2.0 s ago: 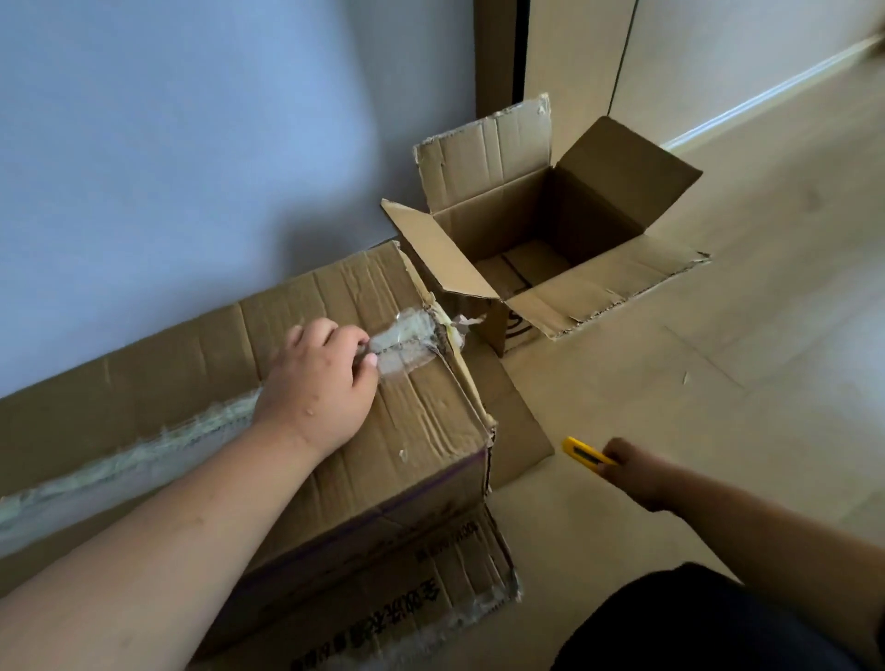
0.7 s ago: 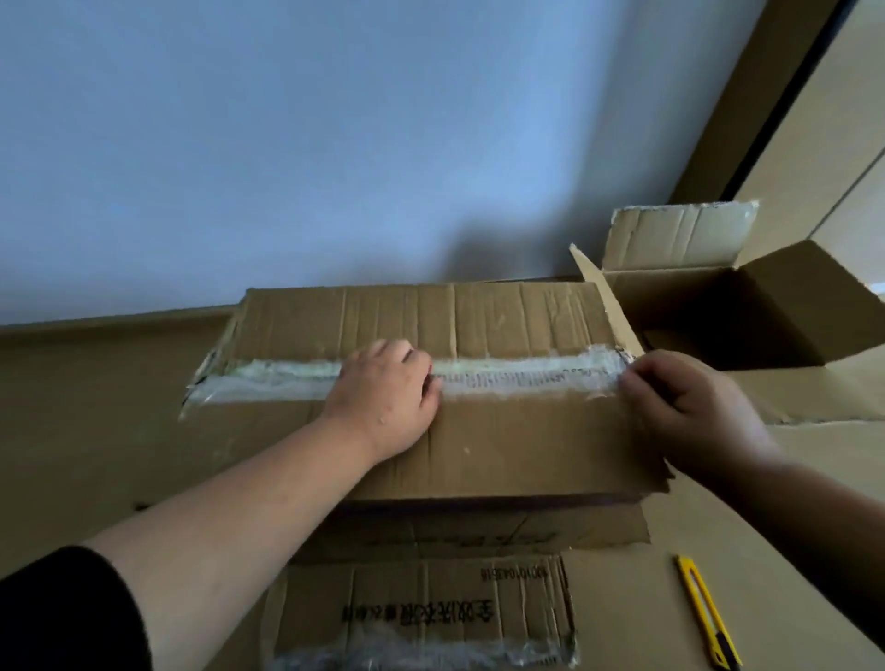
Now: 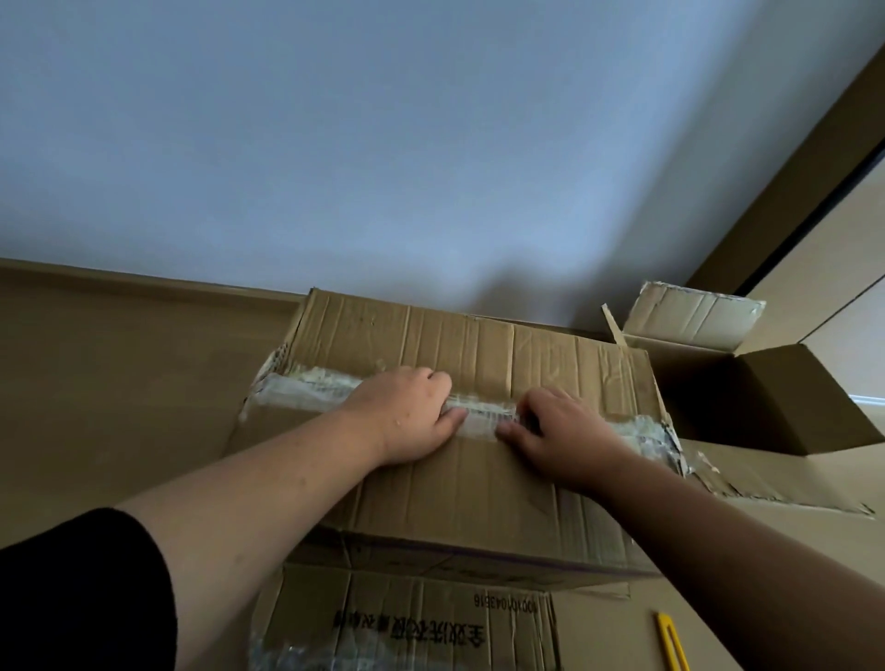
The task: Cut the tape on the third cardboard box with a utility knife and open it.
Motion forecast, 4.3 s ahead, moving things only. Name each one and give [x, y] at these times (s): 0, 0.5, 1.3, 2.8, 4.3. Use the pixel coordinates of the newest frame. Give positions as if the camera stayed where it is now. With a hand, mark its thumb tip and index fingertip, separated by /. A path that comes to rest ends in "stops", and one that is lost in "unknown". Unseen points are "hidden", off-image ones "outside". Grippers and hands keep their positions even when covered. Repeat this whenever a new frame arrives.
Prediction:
large cardboard detergent box with purple stripe: [449, 443] [470, 447] [460, 482] [443, 473] [473, 459]
left hand: [465, 407]/[437, 406] [479, 389]/[455, 382] [354, 392]/[349, 349] [369, 325]/[361, 297] [296, 368]/[229, 336]
right hand: [495, 424]/[517, 422] [539, 408]/[558, 403] outside/[498, 560] [543, 468]/[554, 403] [740, 453]/[789, 440]

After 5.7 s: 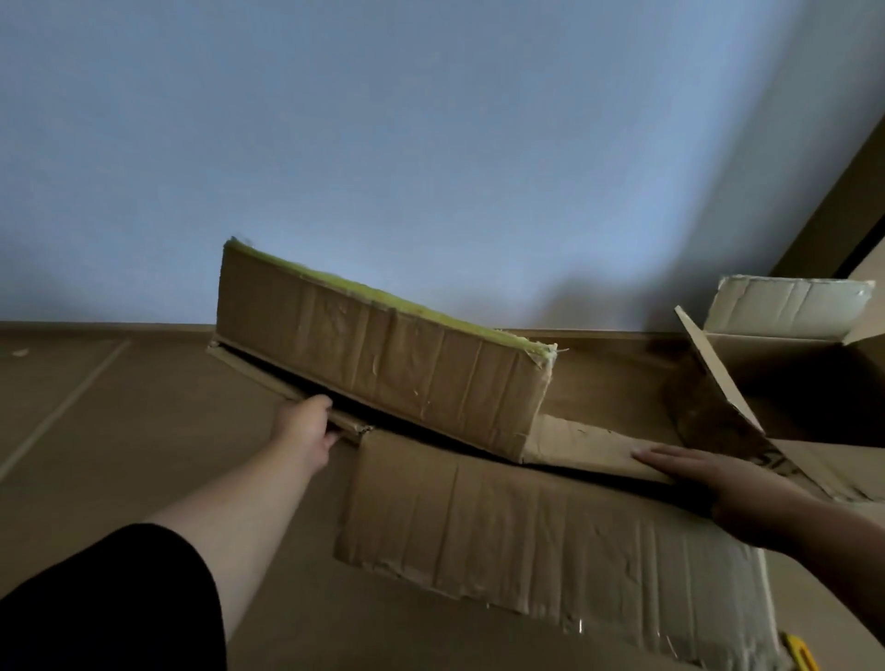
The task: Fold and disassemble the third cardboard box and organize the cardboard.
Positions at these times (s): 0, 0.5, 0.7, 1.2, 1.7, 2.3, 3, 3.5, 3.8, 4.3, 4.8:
large cardboard detergent box with purple stripe: [484, 457] [468, 484] [454, 491] [449, 492] [450, 502] [437, 490] [475, 460] [486, 465] [498, 472] stops
small cardboard shipping box with white label: [788, 387] [788, 387] [788, 387] [788, 387] [788, 387] [788, 387] [788, 387] [788, 387] [788, 387] [817, 390] [795, 412]
left hand: [330, 400]/[329, 393] [337, 453]/[341, 449] [330, 475]/[337, 475] [333, 467]/[316, 481] [340, 530]/[328, 516] [369, 663]/[390, 578] [456, 601]/[468, 554] [453, 596]/[470, 551] [479, 568]/[474, 520] [556, 518]/[545, 503] [537, 530]/[526, 526]
right hand: [705, 498]/[632, 456] [673, 521]/[619, 474] [652, 545]/[614, 488] [627, 555]/[585, 495] [586, 634]/[551, 580] outside/[530, 631] [593, 626]/[606, 568] [619, 592]/[604, 562] [667, 488]/[669, 485] [747, 445]/[770, 449] [784, 469]/[780, 470]

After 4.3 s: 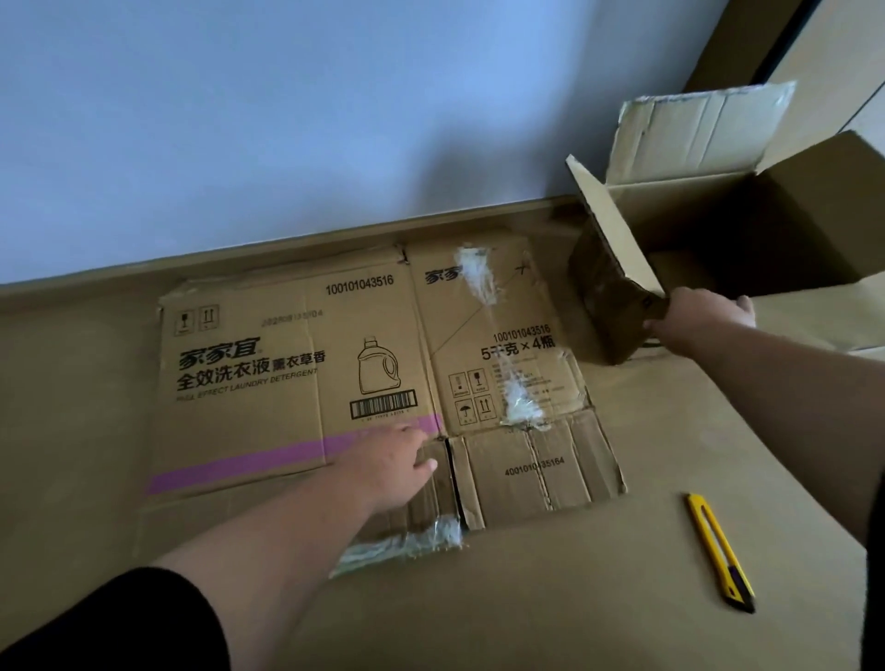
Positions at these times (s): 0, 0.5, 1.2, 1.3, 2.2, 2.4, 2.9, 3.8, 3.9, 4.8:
small cardboard shipping box with white label: [726, 235] [701, 268] [485, 161] [438, 213] [318, 276] [319, 318] [353, 372] [361, 479] [367, 497] [371, 521]
left hand: [437, 458]/[428, 438] [414, 479]/[405, 472] [278, 378]/[288, 381] [199, 370]/[243, 389] [179, 442]/[187, 460] [198, 467]/[206, 451] [223, 516]/[231, 502] [120, 563]/[117, 559] [106, 539]/[129, 534] [383, 476]/[352, 411]
right hand: [650, 318]/[675, 316] [688, 341]/[684, 344] [566, 168]/[561, 173] [518, 210]/[514, 215] [451, 378]/[431, 378] [419, 402]/[419, 407] [497, 438]/[488, 422] [521, 526]/[565, 477] [536, 492]/[595, 469] [621, 496]/[618, 492]

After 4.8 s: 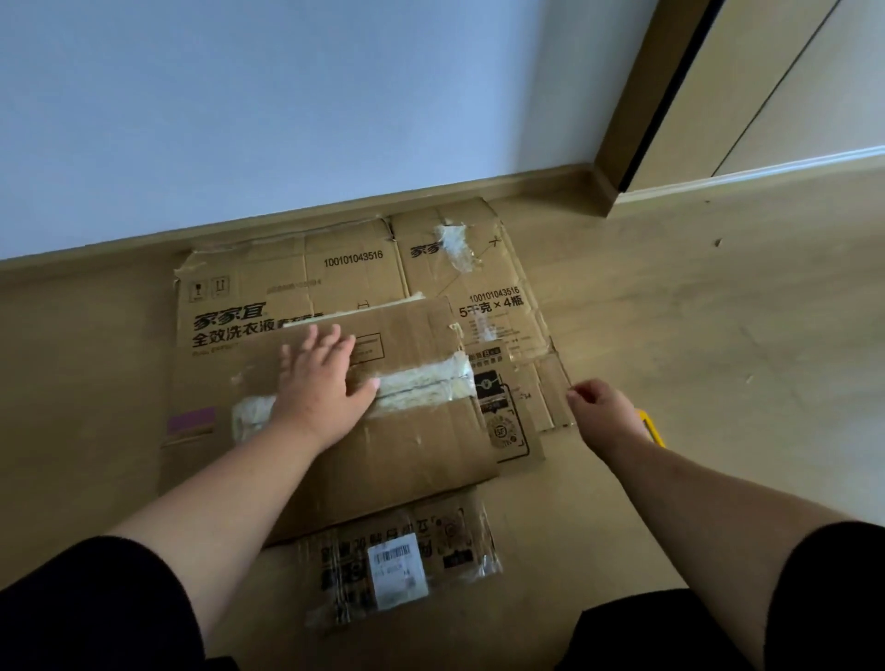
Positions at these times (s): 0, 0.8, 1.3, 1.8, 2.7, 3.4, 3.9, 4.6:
yellow utility knife: [651, 430] [630, 455] [540, 338] [506, 366] [516, 368] [513, 373] [512, 384] [519, 409]
left hand: [376, 372]/[350, 327] [430, 390]/[414, 341] [416, 396]/[400, 347] [357, 450]/[344, 388] [398, 518]/[375, 394] [399, 510]/[376, 397] stops
right hand: [568, 393]/[568, 394] [646, 482]/[652, 482] [562, 354]/[557, 367] [497, 382]/[524, 406] [514, 381]/[506, 356] [505, 393]/[497, 362] [511, 402]/[497, 386] [516, 429]/[505, 419]

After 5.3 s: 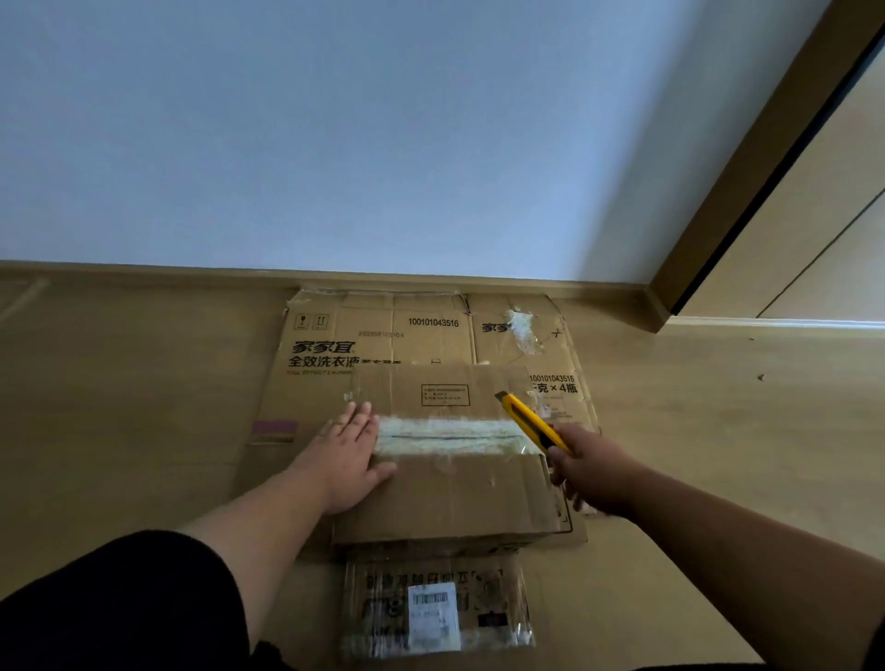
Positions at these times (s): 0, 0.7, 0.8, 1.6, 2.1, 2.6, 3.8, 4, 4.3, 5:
yellow utility knife: [536, 425] [370, 447] [363, 448] [344, 442] [346, 456] [352, 478] [356, 483] [357, 486] [357, 498] [355, 504]
left hand: [395, 461]/[377, 408] [327, 434]/[331, 445] [330, 439]/[336, 440] [328, 457]/[342, 442] [346, 420]/[337, 454] [356, 432]/[348, 386] [366, 436]/[352, 394] stops
right hand: [548, 449]/[543, 450] [372, 459]/[380, 442] [366, 467]/[370, 427] [356, 482]/[348, 422] [357, 506]/[352, 443] [366, 536]/[353, 461] [364, 559]/[357, 472] [365, 560]/[359, 475] [372, 576]/[359, 485] [377, 571]/[363, 485]

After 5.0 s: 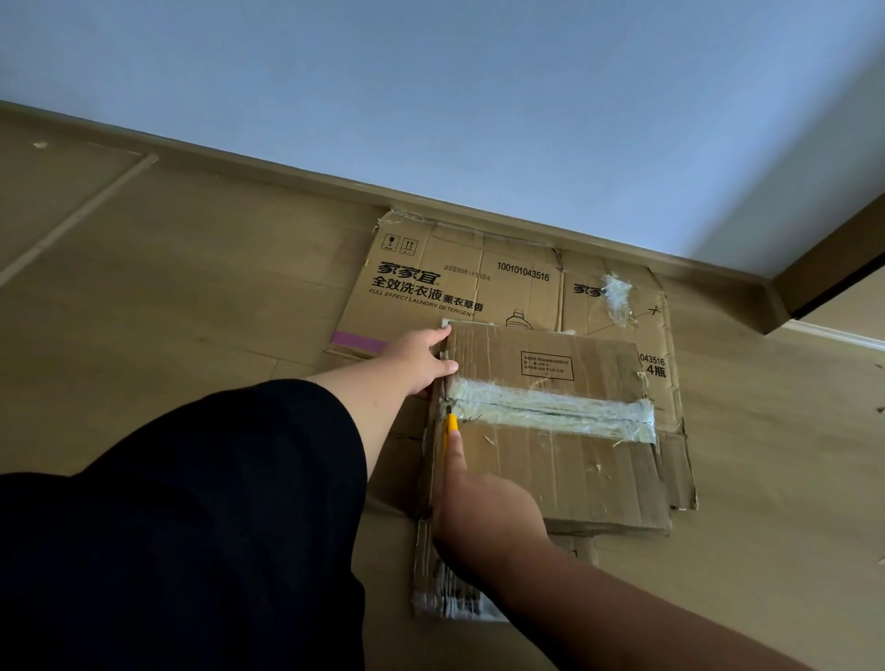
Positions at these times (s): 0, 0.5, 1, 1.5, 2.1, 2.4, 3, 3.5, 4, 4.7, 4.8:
yellow utility knife: [451, 432] [454, 445] [507, 441] [492, 406] [492, 407] [492, 406] [515, 410] [544, 410] [556, 411] [645, 423] [655, 424]
left hand: [454, 367]/[445, 323] [452, 361]/[445, 321] [455, 368]/[435, 344] [454, 370]/[441, 346] [455, 368]/[441, 347] [454, 365]/[439, 343] [454, 365]/[439, 340] [453, 366]/[441, 344] [493, 401]/[483, 343] stops
right hand: [464, 501]/[461, 415] [466, 514]/[460, 428] [539, 464]/[522, 436] [537, 420]/[506, 390] [537, 422]/[510, 394] [540, 420]/[515, 394] [562, 420]/[538, 400] [589, 423]/[564, 397] [601, 425]/[577, 397] [699, 433]/[674, 408] [707, 434]/[682, 407]

